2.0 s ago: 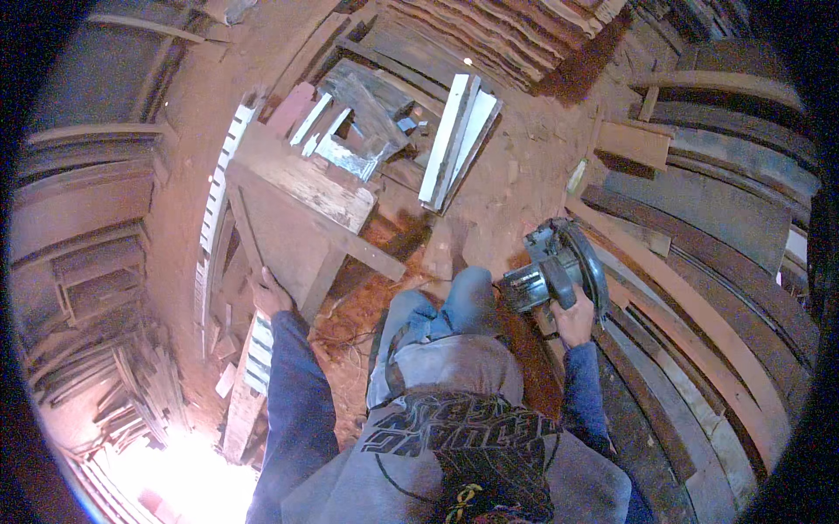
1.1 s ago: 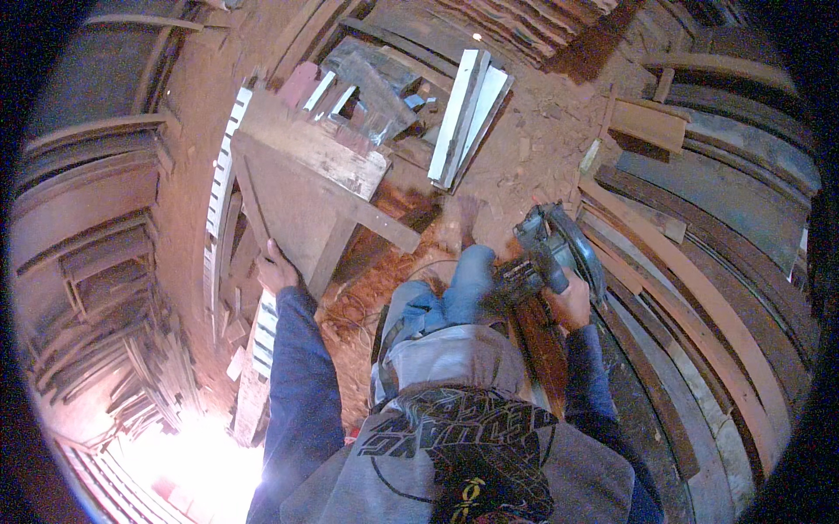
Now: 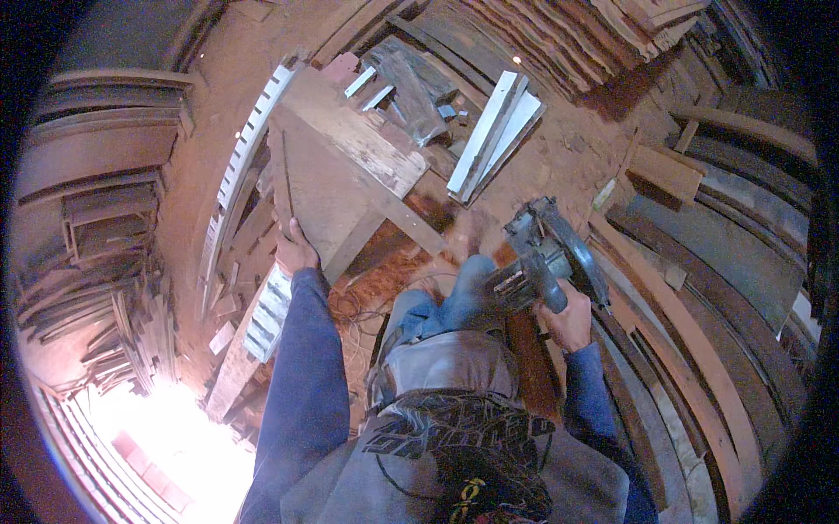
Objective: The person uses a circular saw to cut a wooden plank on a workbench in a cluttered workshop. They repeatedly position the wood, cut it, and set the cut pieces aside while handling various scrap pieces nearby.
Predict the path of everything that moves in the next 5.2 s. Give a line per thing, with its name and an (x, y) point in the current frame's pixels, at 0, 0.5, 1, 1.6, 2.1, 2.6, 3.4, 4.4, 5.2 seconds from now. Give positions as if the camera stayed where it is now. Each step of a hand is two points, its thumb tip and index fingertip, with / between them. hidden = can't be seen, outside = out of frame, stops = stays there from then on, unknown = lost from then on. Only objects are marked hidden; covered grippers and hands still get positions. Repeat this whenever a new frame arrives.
circular saw: (545, 259) (499, 217) (465, 205) (459, 191) (457, 184) (452, 181) (436, 180) (417, 179) (381, 155)
triangular wooden cutting guide: (330, 187) (337, 176) (329, 176) (334, 182) (331, 181) (332, 180) (333, 180) (335, 179) (318, 210)
left hand: (295, 220)/(280, 229) (296, 217)/(284, 226) (298, 219)/(291, 233) (300, 218)/(293, 231) (300, 218)/(293, 231) (299, 219)/(293, 232) (301, 222)/(294, 235) (307, 225)/(301, 239) (307, 225)/(291, 231)
right hand: (537, 308)/(551, 282) (499, 288)/(503, 254) (459, 273)/(463, 247) (449, 254)/(454, 239) (447, 248)/(450, 220) (443, 244)/(449, 218) (433, 245)/(438, 214) (418, 240)/(421, 209) (369, 204)/(367, 173)

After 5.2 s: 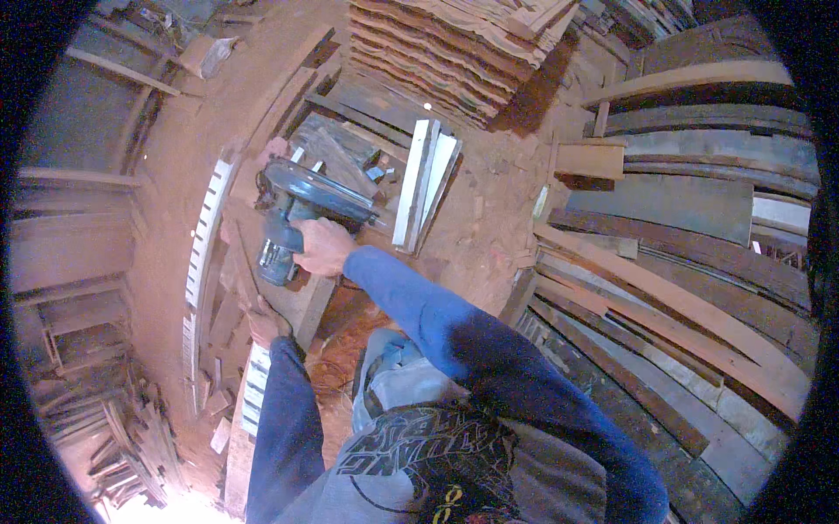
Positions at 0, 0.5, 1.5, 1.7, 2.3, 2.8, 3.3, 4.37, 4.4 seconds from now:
circular saw: (304, 214) (317, 207) (506, 260) (499, 248) (490, 227) (470, 238) (463, 244) stops
triangular wooden cutting guide: (269, 282) (260, 271) (262, 289) (235, 281) (211, 289) (219, 294) (261, 302) (485, 244) (489, 245)
white painted plank with dark stripes: (257, 380) (257, 380) (257, 380) (257, 380) (257, 380) (257, 380) (257, 380) (288, 302) (286, 305)
left hand: (261, 296)/(249, 307) (258, 294)/(245, 302) (247, 308)/(241, 316) (237, 310)/(233, 317) (231, 316)/(230, 322) (232, 317)/(235, 322) (236, 313)/(244, 321) (291, 350)/(256, 307) (292, 353)/(259, 308)
right hand: (299, 256)/(295, 231) (300, 253)/(300, 221) (483, 286)/(490, 277) (472, 272)/(478, 259) (470, 241)/(479, 241) (449, 263)/(455, 261) (382, 297)/(376, 306) (517, 307)/(521, 309) (519, 308)/(523, 310)

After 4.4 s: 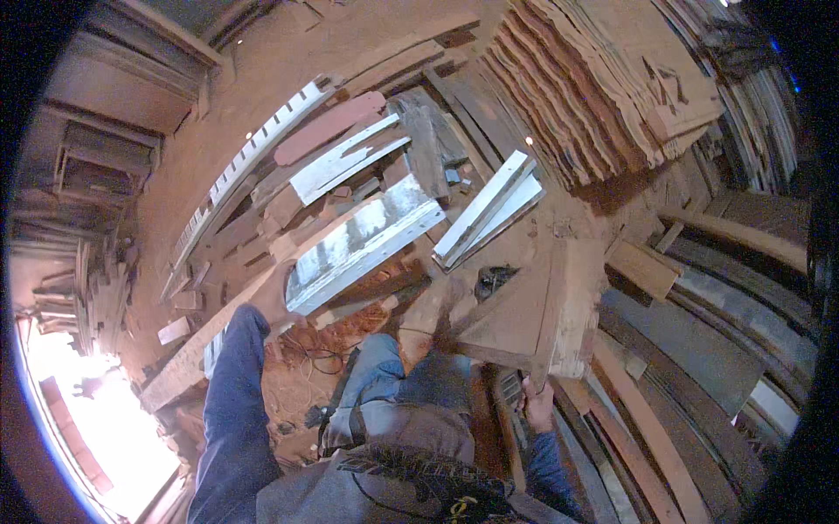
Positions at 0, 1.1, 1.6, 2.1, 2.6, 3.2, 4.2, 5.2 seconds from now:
triangular wooden cutting guide: (531, 312) (509, 313) (518, 312) (529, 317) (505, 329) (507, 342) (381, 254) (351, 216)
white painted plank with dark stripes: (321, 269) (292, 262) (289, 270) (283, 261) (282, 251) (323, 246) (235, 310) (239, 308)
left hand: (306, 318)/(293, 259) (238, 276)/(234, 316) (258, 269)/(252, 313) (264, 225)/(230, 230) (308, 241)/(284, 217) (320, 282)/(300, 227) (298, 272)/(289, 246) (295, 241)/(282, 241)
right hand: (526, 378)/(527, 381) (510, 358)/(507, 360) (527, 345)/(527, 353) (536, 356)/(532, 368) (511, 366)/(511, 372) (495, 379)/(494, 385) (410, 337)/(413, 338) (399, 275)/(391, 277)

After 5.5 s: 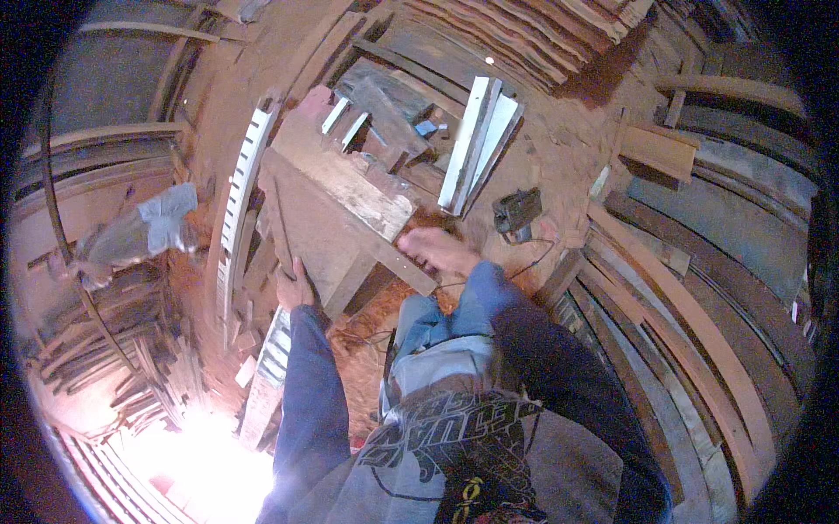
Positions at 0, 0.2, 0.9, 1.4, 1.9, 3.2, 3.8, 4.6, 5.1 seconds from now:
triangular wooden cutting guide: (328, 229) (329, 227) (330, 231) (330, 243) (333, 244) (325, 247) (319, 254) (232, 224) (213, 198)
left hand: (296, 259)/(284, 267) (292, 254)/(281, 267) (292, 256)/(286, 265) (293, 262)/(283, 270) (295, 270)/(282, 278) (291, 267)/(281, 273) (283, 269)/(279, 269) (270, 281)/(270, 284) (271, 278)/(268, 281)
right hand: (401, 241)/(400, 245) (427, 186)/(426, 189) (400, 144)/(387, 152) (383, 175)/(369, 174) (383, 159)/(379, 173) (443, 209)/(434, 208) (413, 189)/(406, 190) (485, 244)/(487, 231) (496, 236)/(499, 223)

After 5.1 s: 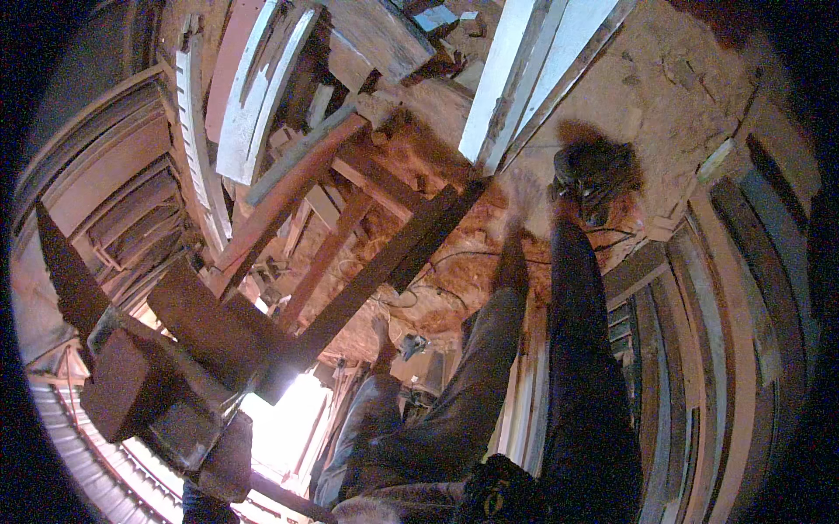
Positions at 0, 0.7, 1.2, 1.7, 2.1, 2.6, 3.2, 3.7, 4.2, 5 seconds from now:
circular saw: (593, 177) (595, 430) hidden hidden hidden hidden outside hidden hidden (151, 523)
triangular wooden cutting guide: (79, 288) (223, 299) (208, 311) (198, 315) (187, 321) (191, 326) (185, 328) (184, 324) (189, 307) (184, 331)
left hand: (174, 358)/(181, 344) (181, 346)/(184, 331) (179, 346)/(184, 328) (177, 345)/(181, 327) (176, 345)/(189, 336) (179, 347)/(196, 333) (179, 348)/(193, 331) (180, 344)/(197, 336) (188, 336)/(204, 325) (183, 345)/(201, 332)
right hand: (552, 198)/(561, 180) (619, 319)/(633, 295) outside/(547, 517) outside outside outside outside outside outside/(268, 521) (263, 515)/(259, 514)

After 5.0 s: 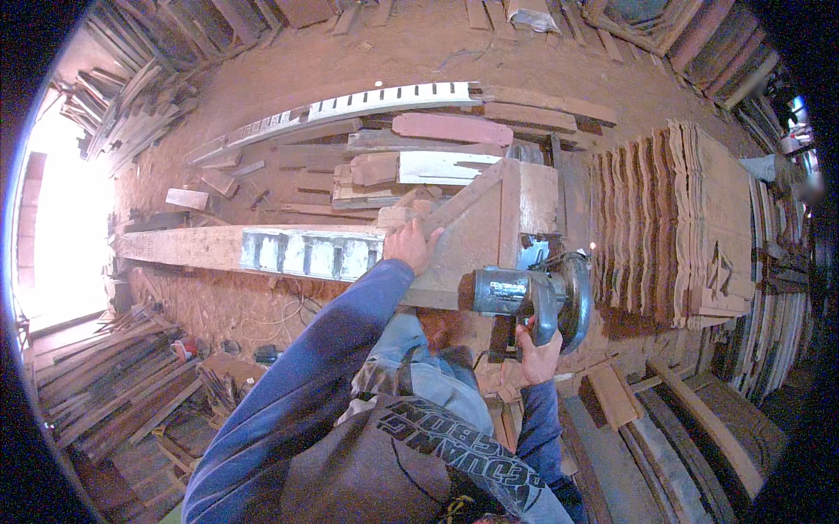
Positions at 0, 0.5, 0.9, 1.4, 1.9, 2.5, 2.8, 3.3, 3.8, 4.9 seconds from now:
circular saw: (535, 291) (536, 277) (539, 250) (540, 255) (536, 305) (546, 406) (524, 435) (535, 384) (526, 336) (538, 248)
left hand: (440, 230)/(414, 228) (441, 232)/(415, 231) (442, 231)/(417, 229) (441, 234)/(416, 226) (439, 232)/(411, 224) (435, 227)/(410, 220) (434, 223)/(408, 209) (428, 221)/(403, 207) (436, 228)/(406, 217) (436, 231)/(411, 229)
right hand: (518, 329)/(528, 324) (519, 313)/(529, 308) (523, 279)/(532, 261) (530, 281)/(537, 267) (523, 336)/(530, 323) (521, 424)/(535, 419) (503, 446)/(517, 442) (508, 420)/(522, 410) (497, 378)/(510, 363) (518, 279)/(527, 271)

